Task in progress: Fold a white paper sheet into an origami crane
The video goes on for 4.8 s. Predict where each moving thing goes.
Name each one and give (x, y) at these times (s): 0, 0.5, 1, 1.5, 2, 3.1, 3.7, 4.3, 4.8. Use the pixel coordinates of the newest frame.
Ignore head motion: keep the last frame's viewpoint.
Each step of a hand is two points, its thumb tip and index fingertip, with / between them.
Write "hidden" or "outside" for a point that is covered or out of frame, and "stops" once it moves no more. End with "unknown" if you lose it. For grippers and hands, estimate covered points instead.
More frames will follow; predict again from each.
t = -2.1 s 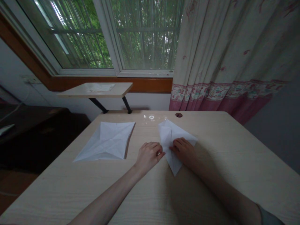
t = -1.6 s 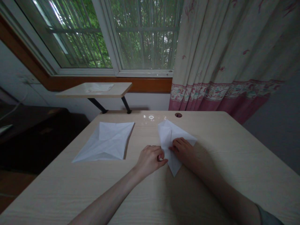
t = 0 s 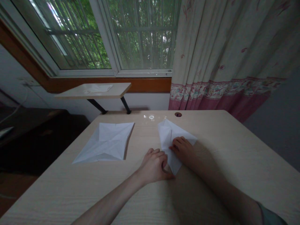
left hand: (173, 179)/(164, 168) (164, 154)/(165, 152) (163, 153)/(164, 151) (161, 152)/(166, 149) (167, 159)/(169, 153) (166, 161)/(165, 145) (167, 159)/(166, 145) (167, 158)/(162, 143) (167, 160)/(162, 143)
right hand: (174, 145)/(174, 149) (174, 145)/(174, 149) (176, 143)/(173, 146) (181, 138)/(177, 137) (181, 142)/(176, 138) (175, 141)/(182, 130) (186, 135)/(182, 131) (186, 135)/(180, 131) (184, 138)/(178, 130)

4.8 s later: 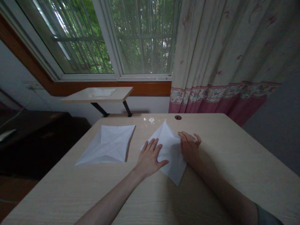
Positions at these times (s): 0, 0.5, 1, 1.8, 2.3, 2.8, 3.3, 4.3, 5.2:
left hand: (168, 162)/(162, 146) (167, 162)/(162, 145) (168, 158)/(161, 143) (167, 154)/(161, 142) (162, 151)/(163, 137) (160, 149)/(162, 138) (160, 149)/(160, 140) (161, 152)/(164, 144) (165, 158)/(167, 147)
right hand: (184, 141)/(178, 132) (182, 143)/(175, 136) (185, 143)/(178, 138) (186, 145)/(178, 139) (181, 153)/(174, 149) (178, 155)/(170, 147) (173, 158)/(168, 146) (174, 152)/(171, 146) (174, 155)/(169, 145)

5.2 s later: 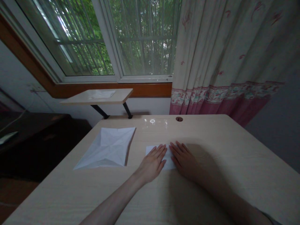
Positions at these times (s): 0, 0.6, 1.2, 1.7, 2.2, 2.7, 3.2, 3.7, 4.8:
left hand: (166, 161)/(168, 149) (167, 162)/(168, 148) (166, 162)/(165, 147) (166, 163)/(166, 153) (168, 170)/(168, 158) (167, 168)/(167, 161) (166, 162)/(167, 162) (163, 155)/(164, 155) (157, 151)/(159, 143)
right hand: (175, 158)/(170, 148) (173, 160)/(169, 147) (172, 162)/(169, 147) (172, 164)/(169, 149) (175, 159)/(169, 150) (175, 159)/(170, 150) (173, 161)/(170, 151) (179, 155)/(174, 153) (179, 150)/(173, 143)

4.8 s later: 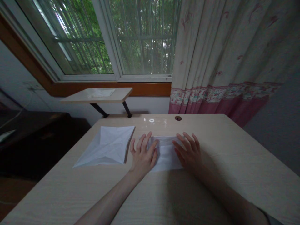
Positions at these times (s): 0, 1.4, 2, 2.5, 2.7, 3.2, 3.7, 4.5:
white paper sheet: (166, 153) (165, 150) (165, 149) (166, 149) (165, 149) (166, 154) (164, 156) (161, 157)
left hand: (156, 149)/(158, 141) (163, 159)/(162, 147) (166, 167)/(162, 146) (167, 167)/(162, 146) (168, 165)/(162, 146) (162, 153)/(162, 145) (151, 144)/(153, 137) (148, 142)/(150, 138)
right hand: (178, 149)/(172, 142) (177, 146)/(180, 136) (182, 145)/(179, 138) (184, 144)/(180, 136) (183, 145)/(179, 137) (180, 156)/(181, 140) (178, 157)/(172, 145) (171, 166)/(163, 156)

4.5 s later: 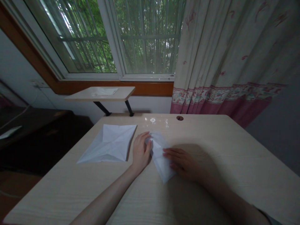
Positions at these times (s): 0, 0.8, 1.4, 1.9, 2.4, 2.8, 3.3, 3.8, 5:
white paper sheet: (162, 156) (163, 146) (168, 144) (167, 145) (167, 146) (168, 145) (168, 143) (168, 143) (168, 148)
left hand: (150, 141)/(151, 137) (153, 143)/(155, 140) (156, 146)/(158, 142) (156, 146)/(159, 141) (163, 156)/(164, 149) (159, 153)/(164, 149) (156, 149)/(162, 145) (147, 144)/(153, 137) (153, 151)/(157, 146)
right hand: (172, 165)/(164, 155) (170, 166)/(165, 154) (174, 156)/(170, 148) (176, 156)/(170, 152) (177, 155)/(171, 155) (176, 155)/(170, 152) (183, 148)/(178, 148) (186, 144)/(184, 139) (184, 149)/(178, 145)

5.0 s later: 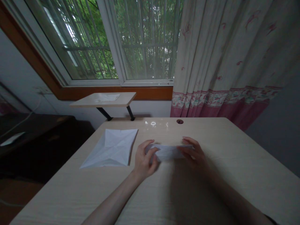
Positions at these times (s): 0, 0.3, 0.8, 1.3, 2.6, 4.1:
left hand: (154, 155)/(158, 150) (153, 154)/(157, 153) (155, 155)/(158, 154) (159, 153)/(163, 151) (158, 160)/(167, 151) (156, 152)/(156, 137)
right hand: (185, 152)/(179, 148) (186, 150)/(181, 147) (185, 149)/(183, 151) (186, 150)/(181, 151) (188, 154)/(180, 147) (183, 151)/(181, 142)

